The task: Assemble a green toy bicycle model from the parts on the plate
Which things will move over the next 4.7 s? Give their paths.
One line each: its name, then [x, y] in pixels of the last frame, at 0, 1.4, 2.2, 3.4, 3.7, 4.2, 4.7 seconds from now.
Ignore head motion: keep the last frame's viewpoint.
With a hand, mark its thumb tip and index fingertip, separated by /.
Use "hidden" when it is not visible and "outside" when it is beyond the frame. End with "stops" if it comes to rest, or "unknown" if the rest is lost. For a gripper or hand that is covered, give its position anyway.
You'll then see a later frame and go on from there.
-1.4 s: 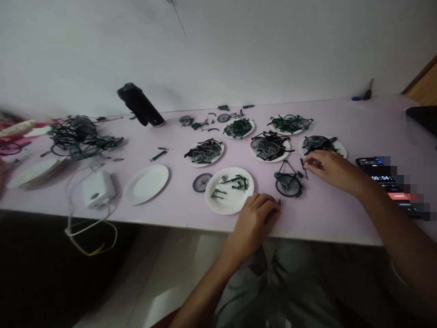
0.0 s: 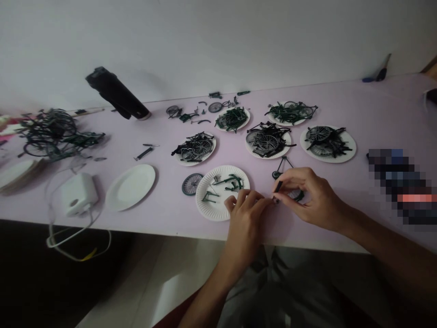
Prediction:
small black screwdriver: [277, 190] [279, 195] [285, 201] [283, 193] [287, 195] [293, 198] hidden
tiny toy pedal crank: [274, 200] [271, 206] hidden [288, 199] [276, 204] [275, 207] [270, 209]
left hand: [266, 207]/[275, 204] [268, 210]/[268, 206] [294, 229]/[288, 236] [290, 209]/[294, 208] [273, 213]/[274, 205] [271, 213]/[273, 211] [270, 214]/[273, 213]
right hand: [277, 197]/[278, 182] [285, 189]/[277, 194] [270, 209]/[289, 215] [280, 181]/[280, 194] [287, 180]/[270, 162] [272, 202]/[270, 197] [272, 206]/[263, 205]

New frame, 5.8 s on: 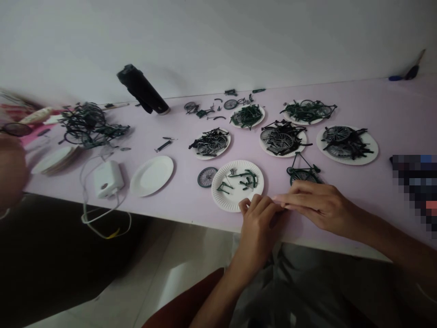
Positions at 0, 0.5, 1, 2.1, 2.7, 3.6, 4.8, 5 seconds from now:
small black screwdriver: hidden hidden hidden hidden [301, 194] hidden [251, 167] [250, 166]
tiny toy pedal crank: hidden hidden [285, 203] hidden [290, 203] hidden [234, 175] [238, 179]
left hand: [283, 210]/[285, 211] [284, 210]/[285, 211] [285, 210]/[285, 210] [282, 209]/[287, 212] [285, 209]/[288, 211] [282, 209]/[282, 210] [231, 181]/[235, 179] [238, 184]/[237, 179]
right hand: [292, 207]/[270, 197] [291, 206]/[275, 204] [291, 204]/[275, 201] [292, 203]/[279, 203] [303, 189]/[288, 191] [298, 199]/[299, 209] [237, 171]/[235, 169] [235, 169]/[235, 167]

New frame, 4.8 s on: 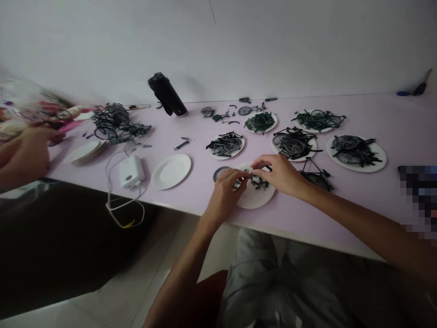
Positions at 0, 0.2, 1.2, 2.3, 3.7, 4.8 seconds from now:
small black screwdriver: [265, 168] [265, 167] [263, 168] [264, 172] [263, 177] [321, 181]
left hand: [247, 179]/[250, 178] [253, 183]/[252, 178] [256, 178]/[255, 176] [248, 179]/[252, 176] [249, 177]/[248, 179] [251, 138]/[251, 142]
right hand: [253, 171]/[250, 169] [252, 169]/[251, 167] [248, 166]/[256, 167] [248, 174]/[248, 173] [254, 179]/[246, 177] [307, 185]/[307, 176]

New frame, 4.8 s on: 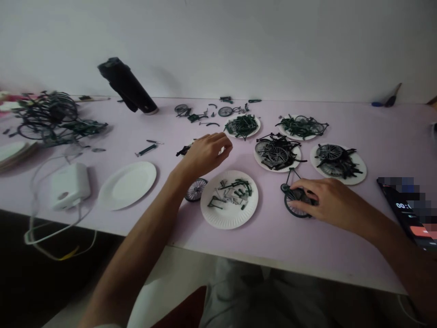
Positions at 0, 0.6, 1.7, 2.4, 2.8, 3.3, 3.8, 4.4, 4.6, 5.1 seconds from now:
green toy bicycle rear frame with wheel: [298, 198] [293, 207] stops
small black screwdriver: [307, 197] [316, 179] [306, 182] [303, 184] hidden hidden hidden hidden hidden hidden
green toy bicycle front frame with fork: [237, 187] [237, 187] [237, 187] [237, 181] [240, 178] [235, 177] [233, 188] [231, 183] [231, 185] [231, 187]
left hand: [230, 145]/[231, 149] [228, 154]/[220, 161] [244, 184]/[238, 178] [237, 182]/[236, 180] [235, 176]/[235, 173] [238, 172]/[244, 168] [238, 171]/[241, 170] [238, 172]/[239, 170] [236, 172]/[237, 169] [237, 174]/[237, 173]
right hand: [292, 201]/[292, 190] [306, 177]/[299, 175] [297, 182]/[293, 183] [295, 185]/[293, 185] stops

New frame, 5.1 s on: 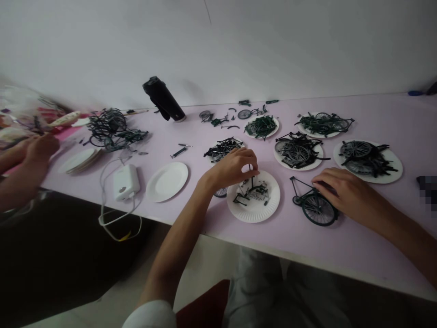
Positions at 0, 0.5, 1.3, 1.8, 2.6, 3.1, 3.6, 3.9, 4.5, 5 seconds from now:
green toy bicycle front frame with fork: [253, 185] [264, 193] [263, 191] [263, 184] stops
left hand: [258, 173]/[258, 171] [275, 203]/[272, 197] [273, 196]/[271, 198] [283, 190]/[284, 190] [303, 215]/[306, 193] [315, 211]/[326, 202] [320, 236]/[324, 211] [325, 200]/[322, 180] [314, 185]/[307, 186] [317, 194]/[303, 197]
right hand: [316, 185]/[313, 185] [326, 171]/[319, 171] [324, 173]/[317, 173] [315, 184]/[308, 184] [316, 174]/[316, 177] [337, 165]/[338, 169] [335, 170]/[336, 173] [327, 174]/[329, 147] [327, 186]/[325, 187] [330, 193]/[321, 191]

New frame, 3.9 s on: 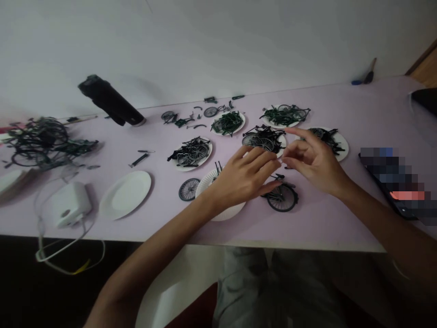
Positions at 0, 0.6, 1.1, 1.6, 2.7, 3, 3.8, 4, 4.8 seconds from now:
left hand: [282, 185]/[279, 167] [272, 172]/[270, 175] [276, 181]/[267, 186] [278, 183]/[268, 189] [274, 184]/[270, 191] stops
right hand: [282, 161]/[281, 135] [285, 172]/[284, 173] [289, 178]/[282, 177] [287, 184]/[284, 186] [293, 207]/[297, 194] [292, 186]/[290, 189] [290, 186]/[287, 189] stops

